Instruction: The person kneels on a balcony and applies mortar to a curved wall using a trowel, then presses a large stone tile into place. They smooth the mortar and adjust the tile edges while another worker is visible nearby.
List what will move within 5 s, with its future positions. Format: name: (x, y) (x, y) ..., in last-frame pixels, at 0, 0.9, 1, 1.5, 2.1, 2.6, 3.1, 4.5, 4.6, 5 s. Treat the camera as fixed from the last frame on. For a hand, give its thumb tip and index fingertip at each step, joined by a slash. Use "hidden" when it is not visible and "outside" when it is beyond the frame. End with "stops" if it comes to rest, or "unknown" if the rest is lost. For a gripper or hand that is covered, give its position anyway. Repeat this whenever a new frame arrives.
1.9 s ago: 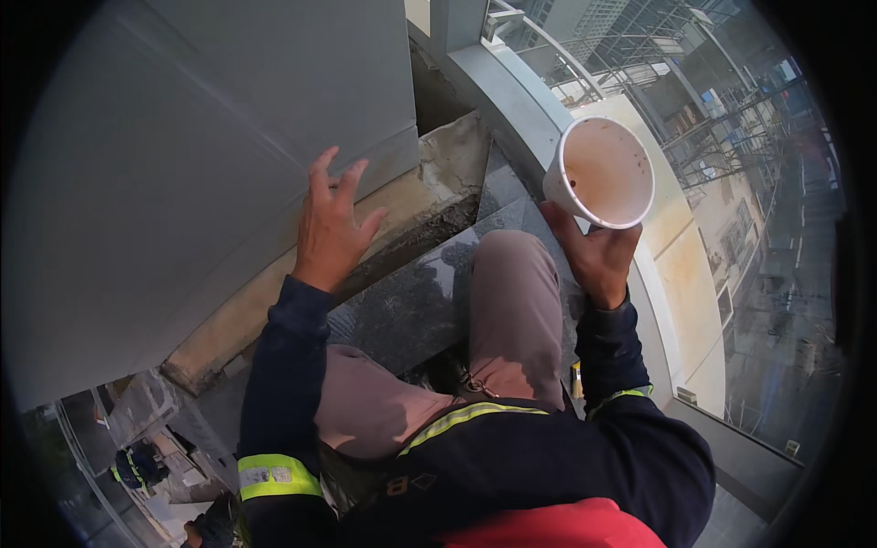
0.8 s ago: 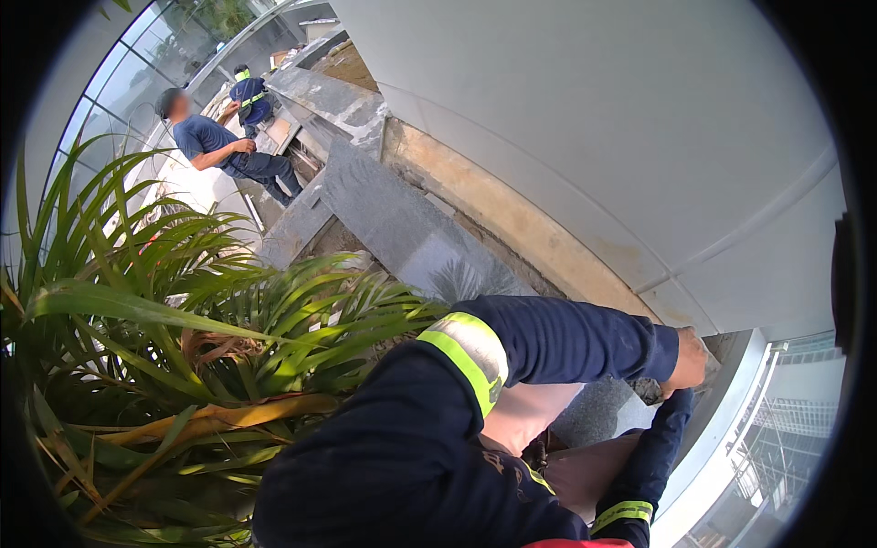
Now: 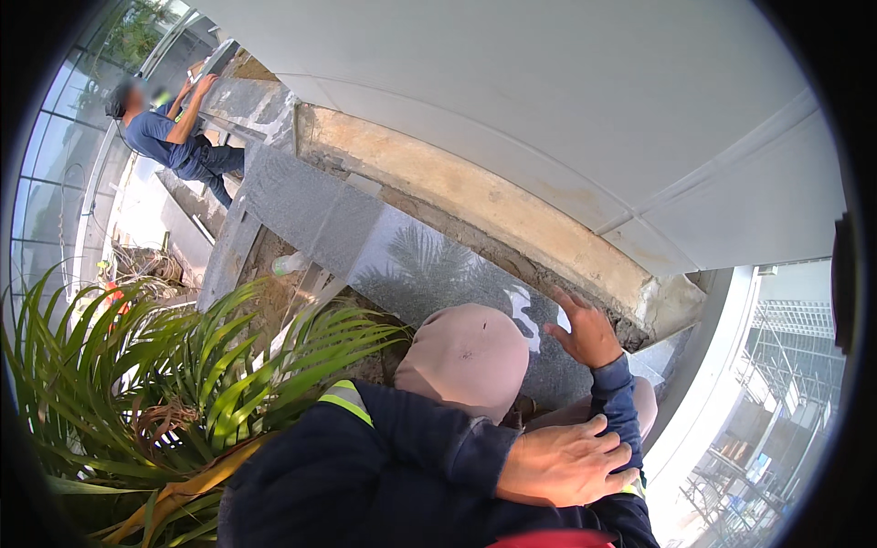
left hand: (600, 493)/(638, 465) (585, 495)/(622, 470) (589, 499)/(622, 473) (584, 496)/(618, 469) (586, 491)/(615, 469) (577, 498)/(610, 479) (551, 504)/(610, 483) (585, 493)/(610, 469) (583, 493)/(607, 467) (589, 494)/(602, 472)
right hand: (550, 330)/(559, 287) (553, 342)/(563, 295) (554, 344)/(563, 297) (558, 342)/(568, 294) (557, 338)/(566, 290) (552, 339)/(565, 294) (531, 338)/(543, 295) (562, 339)/(573, 291) (560, 339)/(570, 292) (553, 339)/(563, 291)

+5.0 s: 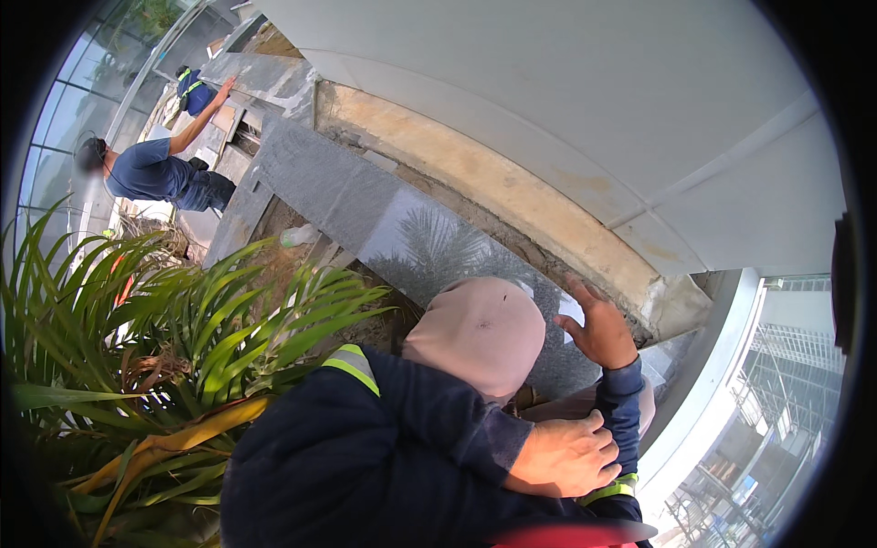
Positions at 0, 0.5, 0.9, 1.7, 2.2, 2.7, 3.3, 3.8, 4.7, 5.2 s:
left hand: (590, 483)/(604, 461) (583, 478)/(614, 459) (580, 479)/(615, 460) (577, 480)/(612, 464) (577, 482)/(611, 465) (584, 485)/(613, 464) (590, 495)/(614, 476) (598, 505)/(613, 489) (539, 485)/(598, 471) (550, 482)/(612, 468)
right hand: (559, 322)/(571, 274) (563, 322)/(576, 275) (559, 322)/(572, 275) (562, 326)/(571, 275) (574, 304)/(581, 263) (562, 319)/(571, 276) (561, 323)/(571, 280) (559, 323)/(569, 278) (526, 314)/(538, 283) (585, 317)/(603, 281)

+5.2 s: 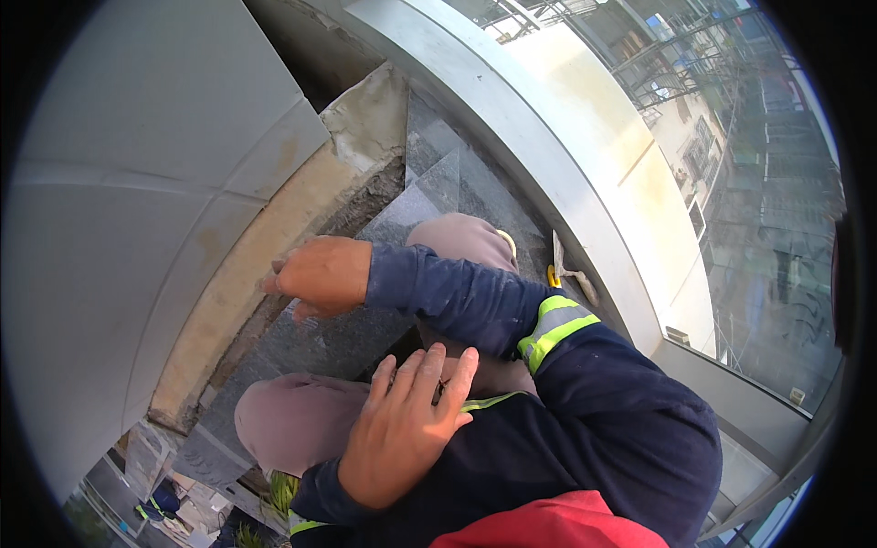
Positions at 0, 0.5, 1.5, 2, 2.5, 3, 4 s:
yellow-handled paintbrush: (554, 278) (554, 278) (555, 336) (517, 288) (411, 171) (373, 69) (348, 47)
left hand: (462, 419)/(472, 351) (458, 414)/(463, 348) (268, 252)/(258, 232) (353, 274)/(339, 288) (356, 278)/(341, 285) (139, 98)/(120, 77) (284, 161)/(273, 141)
right hand: (301, 315)/(269, 283) (509, 262)/(516, 234) (553, 340)/(556, 323) (529, 321)/(531, 301) (472, 136)/(473, 130) (406, 71)/(408, 68) (393, 47)/(398, 41)

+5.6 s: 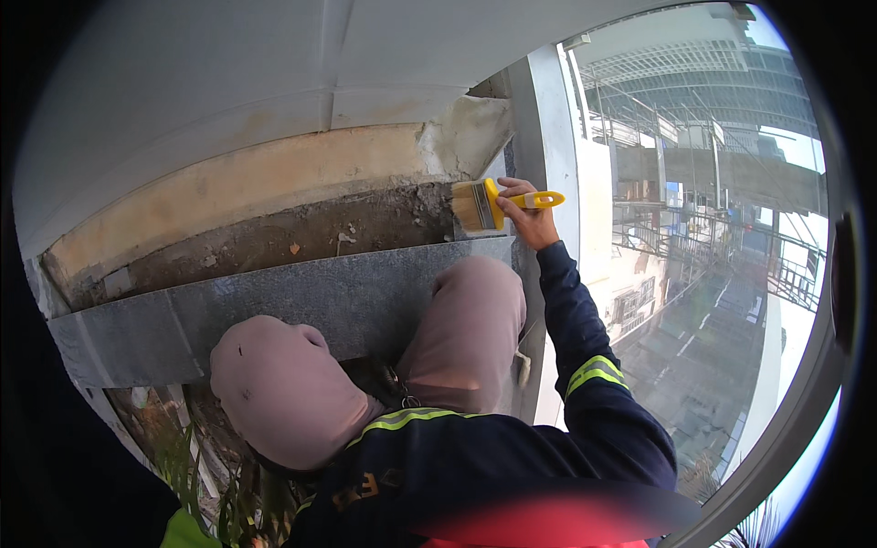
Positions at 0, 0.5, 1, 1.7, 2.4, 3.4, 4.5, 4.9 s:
yellow-handled paintbrush: (499, 204) (532, 191) (534, 322) (552, 264) (558, 294) hidden hidden (555, 355)
left hand: (421, 164)/(432, 138) (402, 167)/(414, 140) outside (261, 287)/(254, 272) (261, 257)/(263, 240) (576, 358)/(570, 346) (615, 404)/(623, 390) (593, 412)/(587, 392)
right hand: (500, 201)/(502, 196) (539, 203)/(535, 196) (531, 310)/(540, 302) (581, 243)/(576, 239) (558, 285)/(584, 276) (337, 227)/(326, 179) (328, 264)/(307, 221) (325, 262)/(306, 216)

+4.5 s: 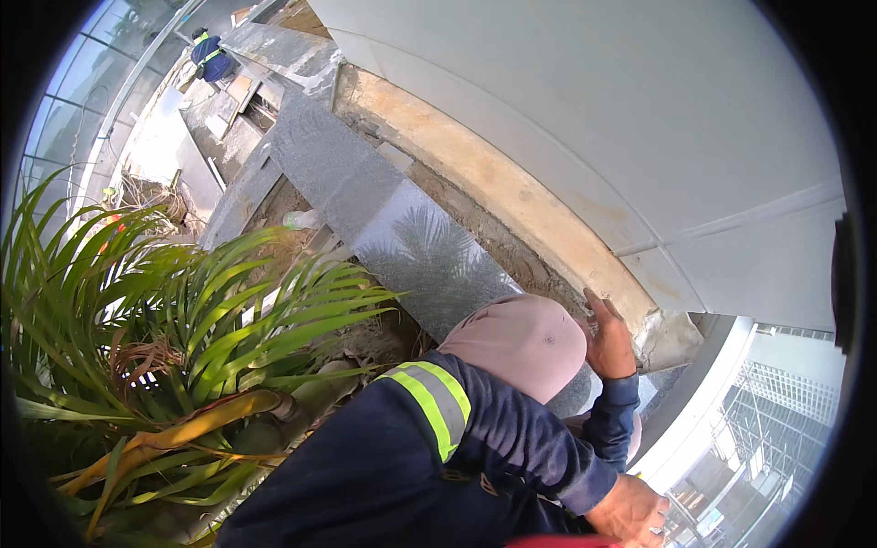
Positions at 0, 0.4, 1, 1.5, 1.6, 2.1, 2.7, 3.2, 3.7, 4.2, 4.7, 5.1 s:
left hand: outside/(642, 546) (620, 544)/(627, 529) (678, 495)/(688, 479) (703, 428)/(724, 399) (704, 429)/(723, 399) (692, 486)/(710, 464) (681, 518)/(702, 500) (609, 518)/(631, 499) (582, 512)/(609, 488) (578, 516)/(586, 482) (601, 502)/(620, 476) (603, 518)/(634, 483)
right hand: (577, 324)/(592, 291) (579, 321)/(596, 288) (580, 311)/(588, 283) (556, 257)/(560, 237) (614, 236)/(622, 214) (781, 95)/(783, 84) unknown

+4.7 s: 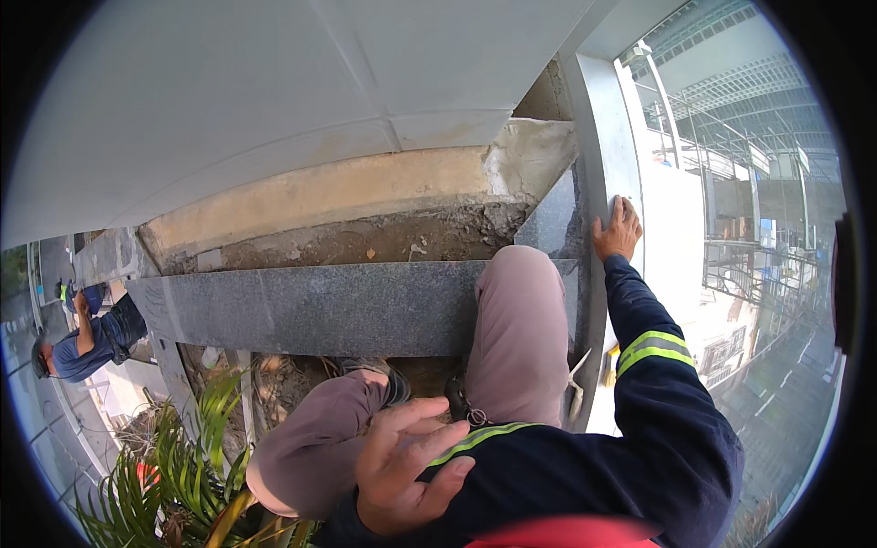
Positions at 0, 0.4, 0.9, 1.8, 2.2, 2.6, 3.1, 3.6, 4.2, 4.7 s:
left hand: (468, 450)/(456, 418) (521, 444)/(521, 392) (508, 422)/(495, 366) (507, 409)/(497, 356) (504, 408)/(498, 358) (499, 408)/(495, 357) (506, 406)/(500, 358) (508, 406)/(499, 356) (501, 406)/(496, 356) (501, 407)/(492, 357)

